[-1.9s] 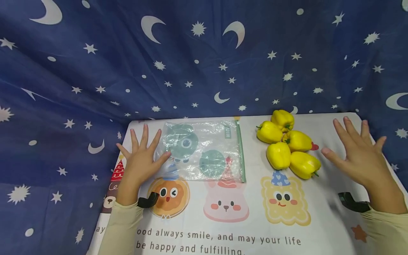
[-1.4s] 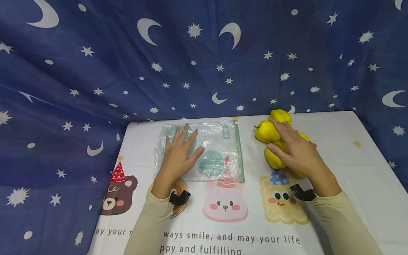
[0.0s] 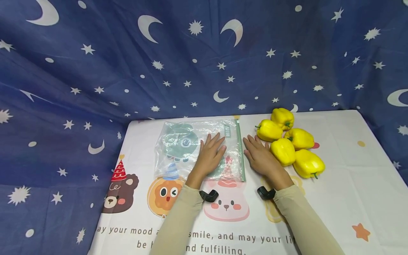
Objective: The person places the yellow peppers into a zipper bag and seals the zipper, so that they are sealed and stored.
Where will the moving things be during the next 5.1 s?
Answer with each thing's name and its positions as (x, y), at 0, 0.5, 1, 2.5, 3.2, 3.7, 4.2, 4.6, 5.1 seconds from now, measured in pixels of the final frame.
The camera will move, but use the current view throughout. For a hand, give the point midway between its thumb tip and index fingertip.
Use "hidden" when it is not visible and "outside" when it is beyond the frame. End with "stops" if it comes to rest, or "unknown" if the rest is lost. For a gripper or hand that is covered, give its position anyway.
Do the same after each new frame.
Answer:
left hand: (225, 142) (232, 149) (232, 150) (220, 147) (222, 149) (226, 149) (234, 145) stops

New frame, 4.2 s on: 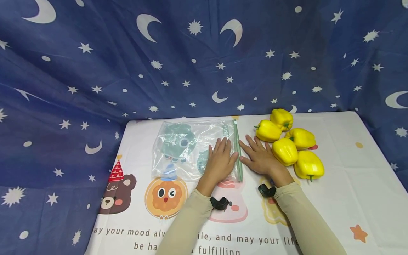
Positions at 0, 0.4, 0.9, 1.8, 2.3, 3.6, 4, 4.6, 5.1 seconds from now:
left hand: (233, 146) (233, 142) (232, 143) (235, 150) (235, 151) (227, 150) (220, 151) (216, 149) (214, 148)

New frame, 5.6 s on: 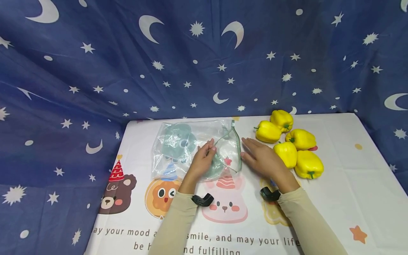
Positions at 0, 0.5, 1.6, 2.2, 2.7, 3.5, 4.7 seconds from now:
yellow bell pepper: (268, 132) (268, 132) (266, 132) (265, 129) (246, 135) (233, 141) (227, 141)
right hand: (242, 146) (260, 133) (265, 130) (267, 125) (250, 135) (238, 141) (239, 143)

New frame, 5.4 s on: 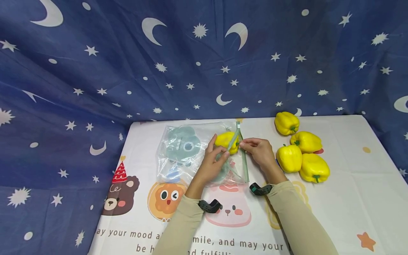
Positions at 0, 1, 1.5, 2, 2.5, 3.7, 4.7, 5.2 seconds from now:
yellow bell pepper: (289, 159) (289, 159) (289, 159) (289, 159) (288, 161) (275, 151) (260, 149) (251, 149)
right hand: (240, 143) (245, 143) (262, 140) (280, 149) (281, 154) (273, 147) (265, 143) (257, 147)

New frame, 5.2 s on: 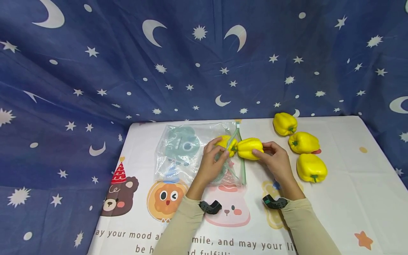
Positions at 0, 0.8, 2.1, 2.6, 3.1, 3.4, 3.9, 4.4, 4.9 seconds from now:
yellow bell pepper: (250, 149) (239, 151) (228, 149) stops
yellow bell pepper: (304, 143) (304, 143) (304, 143) (304, 143) (304, 143) (304, 143) (304, 143) (302, 143) (293, 138)
right hand: (256, 147) (249, 148) (240, 152) (245, 151) (267, 142) (286, 133) (300, 135) (299, 136) (290, 131)

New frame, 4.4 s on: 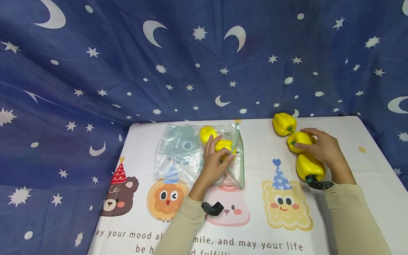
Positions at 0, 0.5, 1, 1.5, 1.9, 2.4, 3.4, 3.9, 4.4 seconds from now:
yellow bell pepper: (301, 142) (292, 137) (280, 140) (262, 152) (252, 159) (247, 163) (241, 166) stops
right hand: (298, 136) (289, 130) (283, 131) (267, 144) (257, 151) (254, 157) (252, 165) (250, 163) (247, 163)

